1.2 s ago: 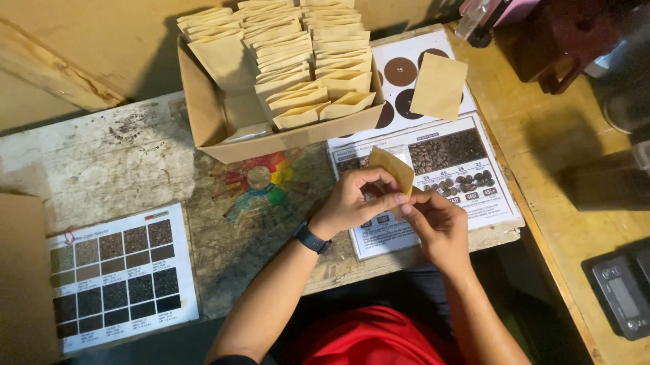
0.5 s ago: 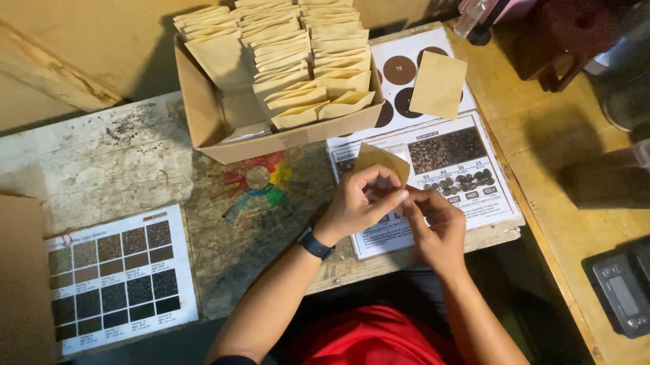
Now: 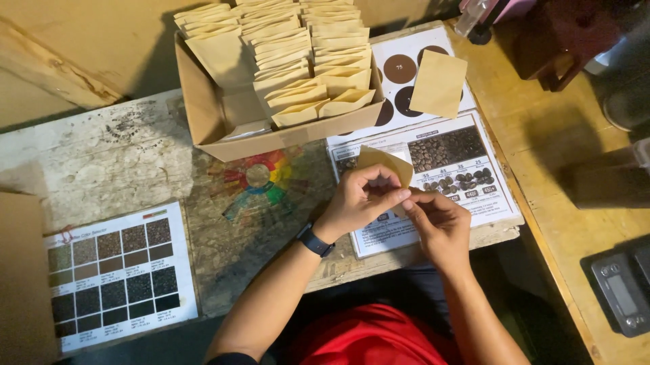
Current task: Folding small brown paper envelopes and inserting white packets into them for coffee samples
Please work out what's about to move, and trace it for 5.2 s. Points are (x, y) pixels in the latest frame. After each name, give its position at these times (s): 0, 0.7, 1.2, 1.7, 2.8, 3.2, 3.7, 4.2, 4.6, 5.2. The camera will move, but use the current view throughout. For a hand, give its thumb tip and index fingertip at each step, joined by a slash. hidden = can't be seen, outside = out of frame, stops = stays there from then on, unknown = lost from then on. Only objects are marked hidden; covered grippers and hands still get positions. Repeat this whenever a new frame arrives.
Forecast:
small brown paper envelope: (385, 167) (383, 172) (378, 167) (383, 169) (367, 184) (376, 191) (370, 189) (365, 191) (341, 177) (338, 177)
small white packet: (399, 153) (399, 153) (399, 153) (399, 153) (399, 153) (399, 153) (399, 153) (399, 153) (399, 153) (384, 161)
left hand: (407, 192)/(401, 191) (414, 194)/(410, 190) (410, 193)/(407, 194) (412, 199)/(407, 200) (365, 169)/(347, 140) (376, 174)/(387, 148) (370, 173)/(365, 134) (368, 168)/(361, 135) (335, 151)/(334, 130) (330, 150)/(326, 128)
right hand: (400, 202)/(401, 199) (417, 199)/(416, 194) (415, 201)/(424, 193) (399, 207)/(399, 193) (404, 208)/(392, 209) (404, 219)/(400, 231) (376, 216)/(391, 229) (385, 224)/(387, 239) (394, 207)/(387, 202) (378, 180)/(402, 157)

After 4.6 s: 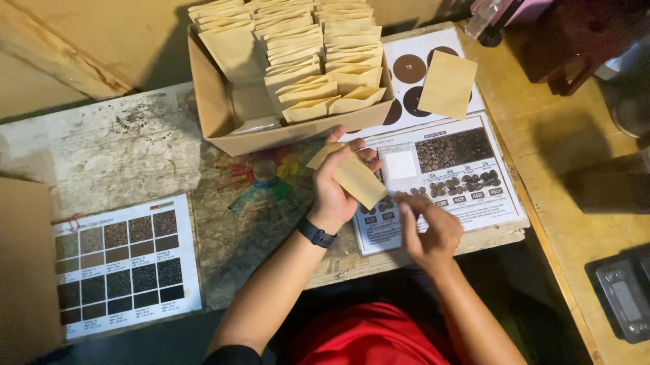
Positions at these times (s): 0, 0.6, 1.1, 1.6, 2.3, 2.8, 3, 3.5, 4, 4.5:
small brown paper envelope: (349, 174) (346, 174) (348, 175) (357, 181) (362, 180) (362, 176) (360, 175) (363, 175) (379, 182) (385, 186)
small white packet: (400, 163) (395, 158) (412, 240) (398, 232) (407, 223) (401, 222) (396, 219) (393, 219) (403, 226) (407, 232)
left hand: (345, 149)/(343, 128) (340, 147)/(336, 126) (339, 151)/(339, 125) (351, 158)/(356, 123) (365, 168)/(356, 116) (377, 179)/(371, 126) (373, 181)/(371, 126) (375, 188)/(387, 139) (391, 208)/(417, 160) (384, 186)/(406, 140)
right hand: (401, 205)/(395, 200) (385, 179)/(411, 157) (415, 226)/(412, 212) (403, 214)/(404, 207) (412, 204)/(416, 200) (406, 213)/(410, 191) (398, 217)/(396, 208) (401, 215)/(395, 217) (406, 216)/(396, 209) (405, 221)/(405, 210)

